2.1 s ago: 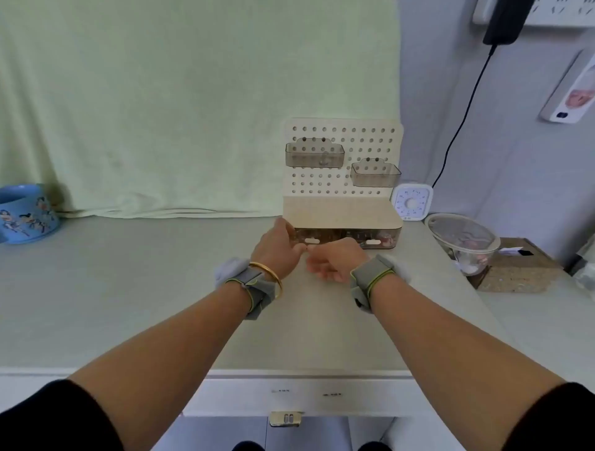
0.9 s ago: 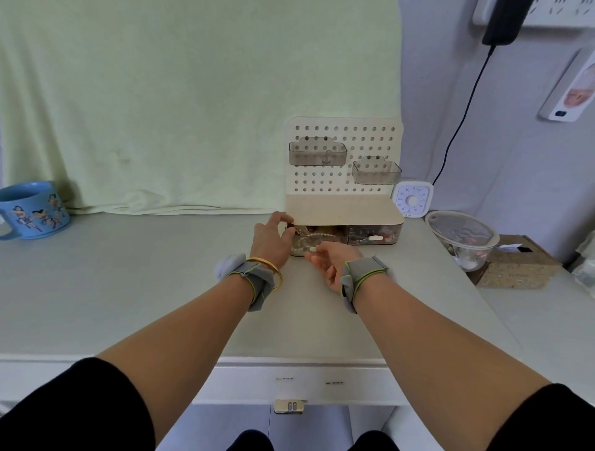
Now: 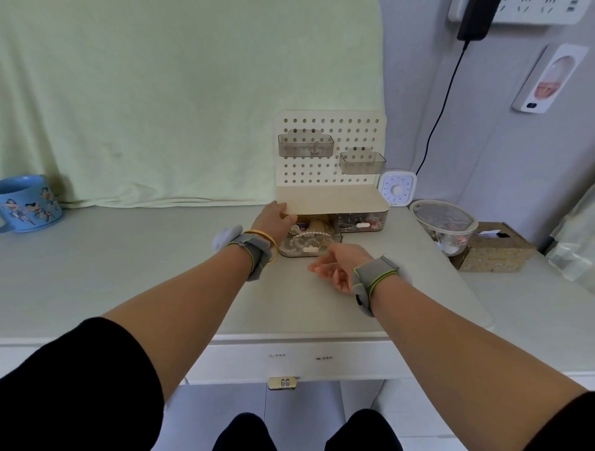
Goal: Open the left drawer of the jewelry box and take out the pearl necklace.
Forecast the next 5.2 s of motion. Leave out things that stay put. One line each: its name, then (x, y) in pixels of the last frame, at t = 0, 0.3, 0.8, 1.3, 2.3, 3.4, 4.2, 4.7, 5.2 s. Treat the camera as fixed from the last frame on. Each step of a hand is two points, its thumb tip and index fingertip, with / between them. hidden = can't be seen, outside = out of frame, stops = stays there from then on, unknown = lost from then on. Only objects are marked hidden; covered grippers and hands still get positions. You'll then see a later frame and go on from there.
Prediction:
white pearl necklace: (310, 235) (310, 235) (317, 236) (269, 220) hidden (266, 260) stops
left hand: (292, 214)/(285, 202) (302, 222)/(304, 219) (301, 230)/(295, 228) (246, 189)/(252, 186) (311, 229)/(305, 230) (236, 158)/(241, 179) (305, 222)/(285, 238) (304, 233)/(290, 234) (256, 190)/(251, 197)
right hand: (331, 253)/(322, 260) (351, 241)/(347, 246) (333, 224)/(339, 240) stops

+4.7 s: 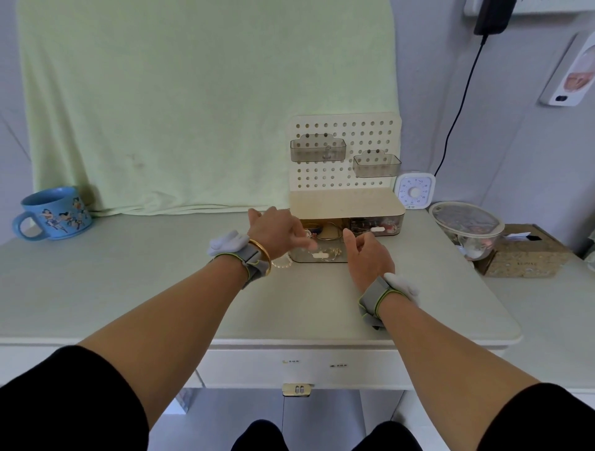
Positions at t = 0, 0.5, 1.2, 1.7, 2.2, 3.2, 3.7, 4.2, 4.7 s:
translucent white bead bracelet: hidden (276, 215) (239, 260) stops
left hand: (317, 238)/(302, 238) (268, 196)/(263, 203) (326, 227)/(319, 236) (347, 255)/(332, 253) (346, 261)/(332, 257) (320, 220)/(301, 220) (270, 242)/(261, 239) (334, 244)/(313, 247) (322, 252)/(321, 248)
right hand: (346, 230)/(353, 246) (346, 229)/(352, 247) (349, 228)/(354, 245) (354, 228)/(357, 245) (342, 230)/(349, 244) (337, 231)/(344, 242) (328, 244)/(344, 239) stops

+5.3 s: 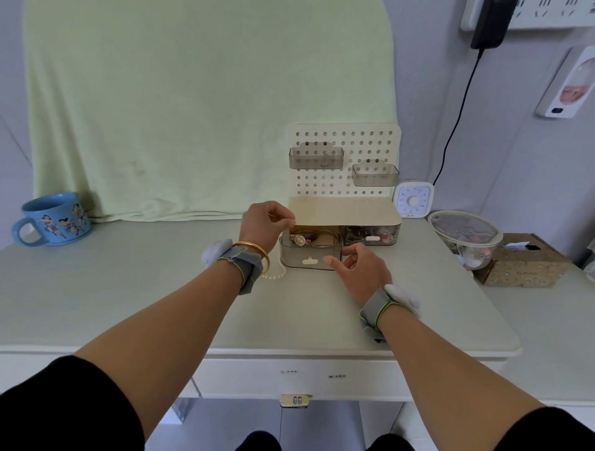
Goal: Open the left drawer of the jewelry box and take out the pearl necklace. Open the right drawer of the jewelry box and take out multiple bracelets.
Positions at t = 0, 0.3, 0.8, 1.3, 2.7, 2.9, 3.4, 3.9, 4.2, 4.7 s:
smoky transparent drawer with white handle: (311, 252) (311, 252) (304, 250) (310, 236) (334, 232) stops
smoky transparent drawer with white handle: (371, 234) (371, 234) (371, 234) (371, 234) (373, 236) (375, 239) (380, 248) (388, 249) stops
left hand: (292, 222)/(293, 219) (263, 232)/(269, 229) (291, 267)/(279, 247) (274, 258)/(280, 231) (322, 243)/(336, 213) (320, 243)/(335, 212) (345, 234)/(359, 221) (368, 265)/(374, 240) (365, 269)/(380, 243) (373, 255)/(378, 242)
right hand: (326, 253)/(343, 251) (330, 256)/(347, 250) (311, 267)/(309, 256) (314, 262)/(319, 235) (375, 239)/(369, 244) (375, 246)/(372, 250) (374, 265)/(373, 265) (379, 273)/(371, 268) stops

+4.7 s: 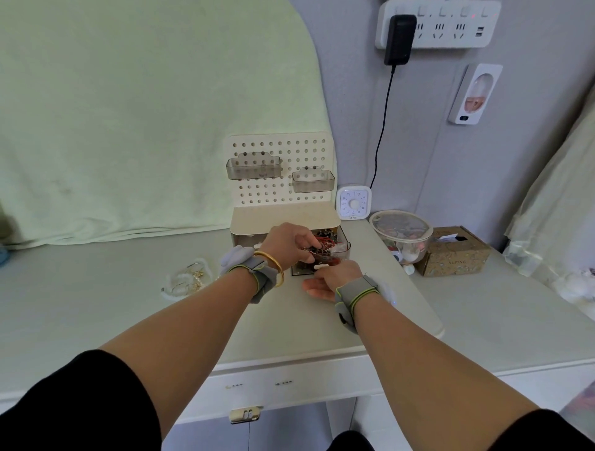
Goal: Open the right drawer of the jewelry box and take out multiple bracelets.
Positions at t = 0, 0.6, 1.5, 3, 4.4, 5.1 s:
dark beaded bracelet: (317, 251) (308, 245) hidden (211, 270) stops
red cord bracelet with colorful beads: hidden hidden (280, 246) (321, 245) (253, 208) (218, 263)
left hand: (313, 259)/(317, 246) (295, 239)/(306, 232) (219, 226)/(231, 208) (317, 228)/(324, 231) (233, 188)/(248, 177) (283, 258)/(286, 250)
right hand: (318, 275)/(314, 272) (320, 274)/(313, 272) (318, 274)/(314, 277) (312, 273)/(312, 275) (315, 277)/(305, 285) (317, 276)/(308, 279)

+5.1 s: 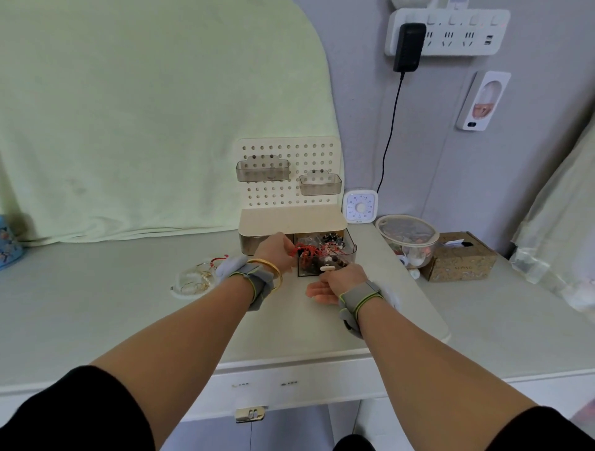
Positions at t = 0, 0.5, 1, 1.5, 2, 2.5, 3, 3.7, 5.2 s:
left hand: (290, 260)/(292, 252) (327, 256)/(340, 250) (322, 256)/(323, 236) (329, 261)/(331, 236) (331, 235)/(338, 236) (331, 255)/(333, 252) (315, 235)/(324, 233) (343, 263)/(341, 252) (314, 232)/(317, 232)
right hand: (322, 278)/(314, 281) (327, 274)/(317, 283) (323, 275)/(310, 286) (329, 272)/(317, 282) (319, 278)/(315, 279) (326, 280)/(322, 281) (328, 279)/(327, 284) (325, 280)/(322, 284) (321, 278)/(320, 287)

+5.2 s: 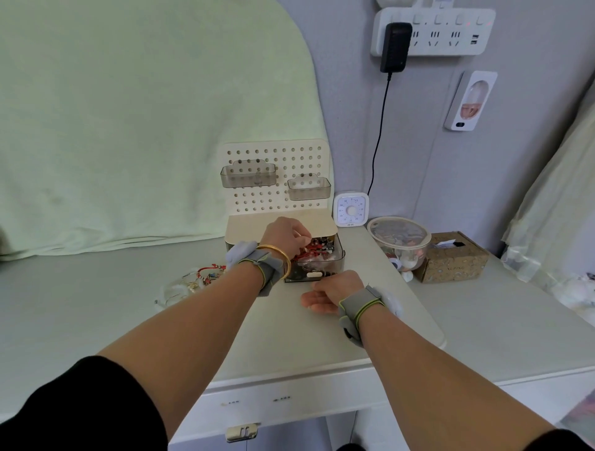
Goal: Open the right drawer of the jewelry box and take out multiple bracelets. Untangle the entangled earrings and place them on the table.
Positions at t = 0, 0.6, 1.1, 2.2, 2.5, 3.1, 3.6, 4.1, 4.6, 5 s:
smoky transparent drawer with white handle: (316, 260) (306, 255) (303, 248) stops
gold hoop earring with charm: hidden hidden hidden (186, 306) (186, 306) (186, 306) (186, 306) (186, 306) (184, 311) (199, 281)
left hand: (305, 238)/(308, 238) (263, 250)/(272, 232) (259, 252)/(270, 232) (206, 261)/(208, 267) (207, 259)/(207, 267) (211, 282)/(211, 279) (217, 261)/(217, 268) (203, 263)/(209, 268) (217, 256)/(217, 263) (211, 243)/(213, 251)
right hand: (314, 287)/(313, 296) (299, 269)/(305, 263) (286, 264)/(285, 263) (200, 272)/(204, 275) (203, 267)/(208, 271) (201, 275)/(209, 274) (196, 299)/(200, 293) (203, 269)/(202, 270) (185, 310)/(188, 300) (192, 277)/(195, 276)

